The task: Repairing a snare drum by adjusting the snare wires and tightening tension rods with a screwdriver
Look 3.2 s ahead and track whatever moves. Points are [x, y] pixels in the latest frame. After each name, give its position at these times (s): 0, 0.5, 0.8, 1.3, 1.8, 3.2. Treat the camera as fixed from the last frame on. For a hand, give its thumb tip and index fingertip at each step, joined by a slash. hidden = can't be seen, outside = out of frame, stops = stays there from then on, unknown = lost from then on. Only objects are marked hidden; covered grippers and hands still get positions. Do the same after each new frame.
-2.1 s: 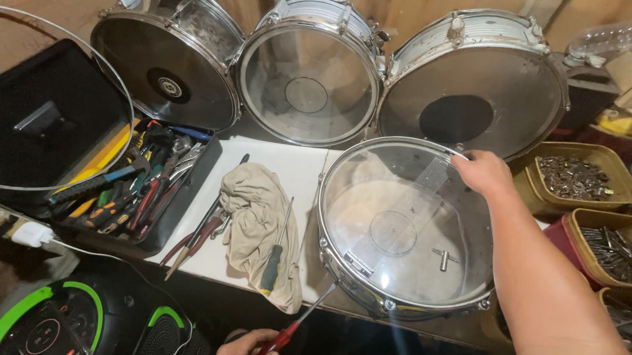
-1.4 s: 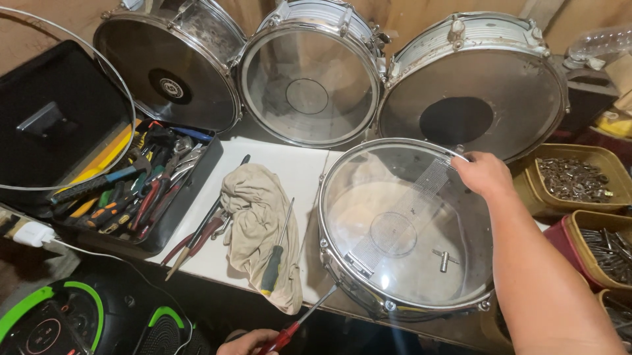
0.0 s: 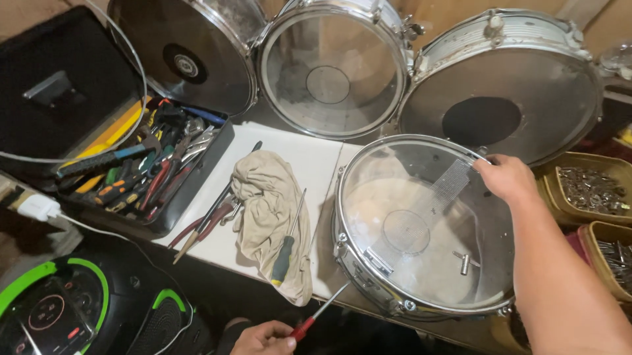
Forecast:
red-handled flat screwdriver: [311, 319] [327, 329] [322, 326] [320, 326] [320, 322] [342, 336]
left hand: [294, 337]/[295, 333] outside/[314, 346] outside/[307, 335] [300, 350]/[301, 334] [301, 346]/[301, 329] outside

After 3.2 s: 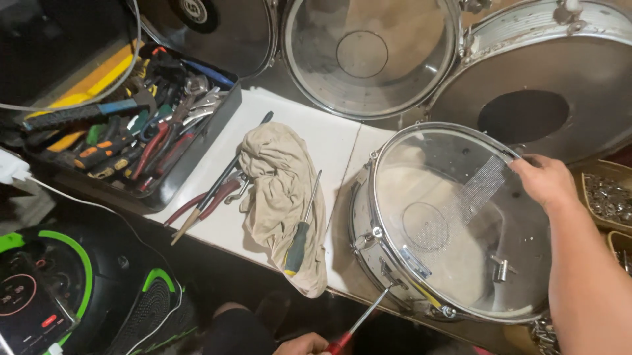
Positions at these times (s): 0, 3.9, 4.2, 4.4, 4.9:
chrome snare drum with clear head and snare wires: [454, 225] [455, 223] [455, 223] [452, 221] [465, 242]
red-handled flat screwdriver: [354, 329] hidden [313, 274] [343, 227] [360, 242]
small dark drum part: hidden [592, 157] [470, 258] [409, 308] [464, 341]
right hand: [513, 161]/[515, 164] [572, 155]/[580, 152] [442, 333]/[443, 329] [393, 302]/[407, 301] [442, 317]/[456, 325]

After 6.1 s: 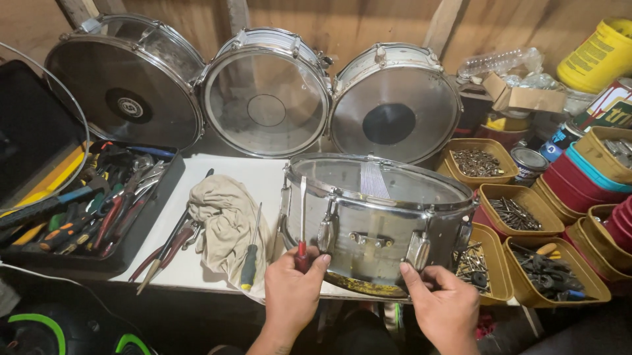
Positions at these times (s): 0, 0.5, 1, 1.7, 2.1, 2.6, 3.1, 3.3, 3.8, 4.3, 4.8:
chrome snare drum with clear head and snare wires: [377, 223] [363, 230] [363, 215] [358, 215] [358, 215] [358, 215] [358, 215] [358, 215] [360, 218] stops
red-handled flat screwdriver: [301, 232] [286, 268] [289, 254] [226, 225] [226, 222] [218, 232] [163, 216] [151, 237] stops
green and yellow screwdriver: [251, 254] [251, 254] [251, 254] [251, 254] [251, 254] [251, 254] [251, 254] [252, 248] [253, 264] [230, 279] [217, 187]
beige cloth rag: [227, 227] [227, 227] [227, 227] [227, 227] [227, 227] [227, 227] [227, 227] [227, 227] [227, 227] [232, 242] [241, 231]
small dark drum part: [431, 282] [381, 322] [368, 298] [392, 260] [409, 233] [412, 213] [417, 202] [408, 185] [399, 154] [394, 153] [402, 157]
left hand: [325, 259]/[318, 257] [294, 300]/[291, 305] [299, 279]/[297, 283] [224, 249]/[219, 229] [228, 248]/[224, 237] [210, 247]/[208, 249] [190, 233]/[175, 234] [254, 256]/[240, 253] [261, 286]/[242, 272] [252, 293]/[225, 286] [234, 201]/[220, 206]
right hand: [405, 268]/[416, 280] [360, 311]/[375, 312] [353, 293]/[365, 302] [369, 321]/[369, 315] [391, 240]/[388, 233] [397, 213]/[398, 212] [403, 200]/[408, 199] [395, 183]/[398, 182] [391, 153]/[406, 150] [385, 150]/[396, 161] [389, 154]/[402, 159]

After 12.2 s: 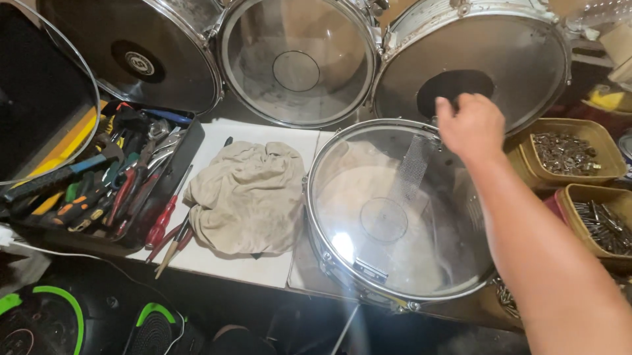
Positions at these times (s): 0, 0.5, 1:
green and yellow screwdriver: hidden [346, 333] [205, 266]
right hand: [440, 101]/[460, 115] [444, 118]/[454, 135] [446, 125]/[454, 151]

